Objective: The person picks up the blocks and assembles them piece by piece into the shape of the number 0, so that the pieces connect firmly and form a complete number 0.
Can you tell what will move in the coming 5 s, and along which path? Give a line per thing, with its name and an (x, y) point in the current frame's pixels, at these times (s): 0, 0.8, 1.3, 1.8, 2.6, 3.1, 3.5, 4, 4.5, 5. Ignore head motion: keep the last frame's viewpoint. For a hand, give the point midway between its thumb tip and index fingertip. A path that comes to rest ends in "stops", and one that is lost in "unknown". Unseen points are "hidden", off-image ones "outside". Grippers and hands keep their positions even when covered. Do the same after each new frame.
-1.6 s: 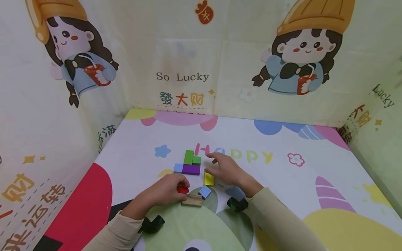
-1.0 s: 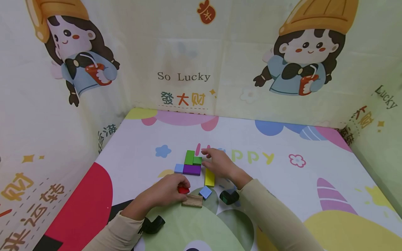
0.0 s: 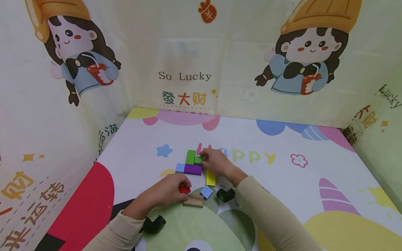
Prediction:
small green square block: (199, 160) (202, 159) (203, 159) (204, 159) (206, 160) stops

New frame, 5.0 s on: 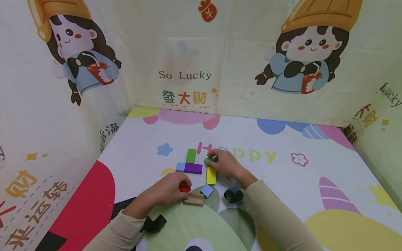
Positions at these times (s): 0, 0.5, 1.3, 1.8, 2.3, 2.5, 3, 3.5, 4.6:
left hand: (189, 195) (189, 195) (189, 195) (189, 195) (189, 195) (189, 195) (189, 195) (189, 195) (189, 181)
right hand: (207, 162) (206, 160) (206, 161) (208, 162) (209, 173) (209, 176) (209, 182) stops

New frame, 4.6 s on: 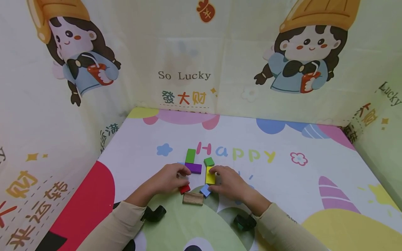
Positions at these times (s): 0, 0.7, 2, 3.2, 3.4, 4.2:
left hand: (189, 181) (187, 174) (193, 166) (192, 167) (191, 167) (189, 170)

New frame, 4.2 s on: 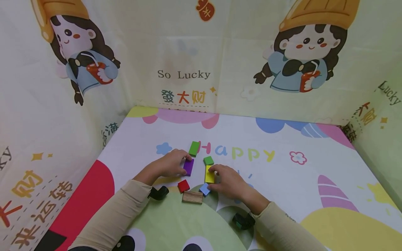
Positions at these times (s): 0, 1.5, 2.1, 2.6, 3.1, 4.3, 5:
left hand: (188, 169) (185, 172) (184, 172) (184, 173) (184, 173) (184, 173) (180, 160)

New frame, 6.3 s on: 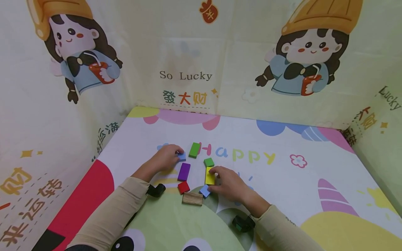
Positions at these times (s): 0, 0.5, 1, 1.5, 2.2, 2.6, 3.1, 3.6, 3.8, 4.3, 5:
light blue square block: (182, 157) (184, 157) (185, 157) (187, 156) (190, 156) stops
left hand: (180, 156) (182, 154) (183, 157) (186, 156) (189, 156) (190, 157) stops

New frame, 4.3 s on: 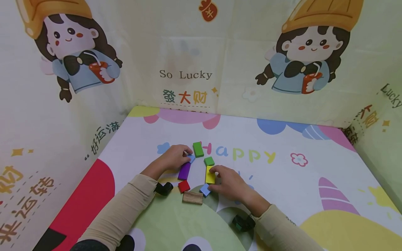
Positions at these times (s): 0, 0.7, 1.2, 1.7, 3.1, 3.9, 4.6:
left hand: (191, 159) (192, 158) (192, 158) (192, 158) (189, 160) (188, 170) (188, 177)

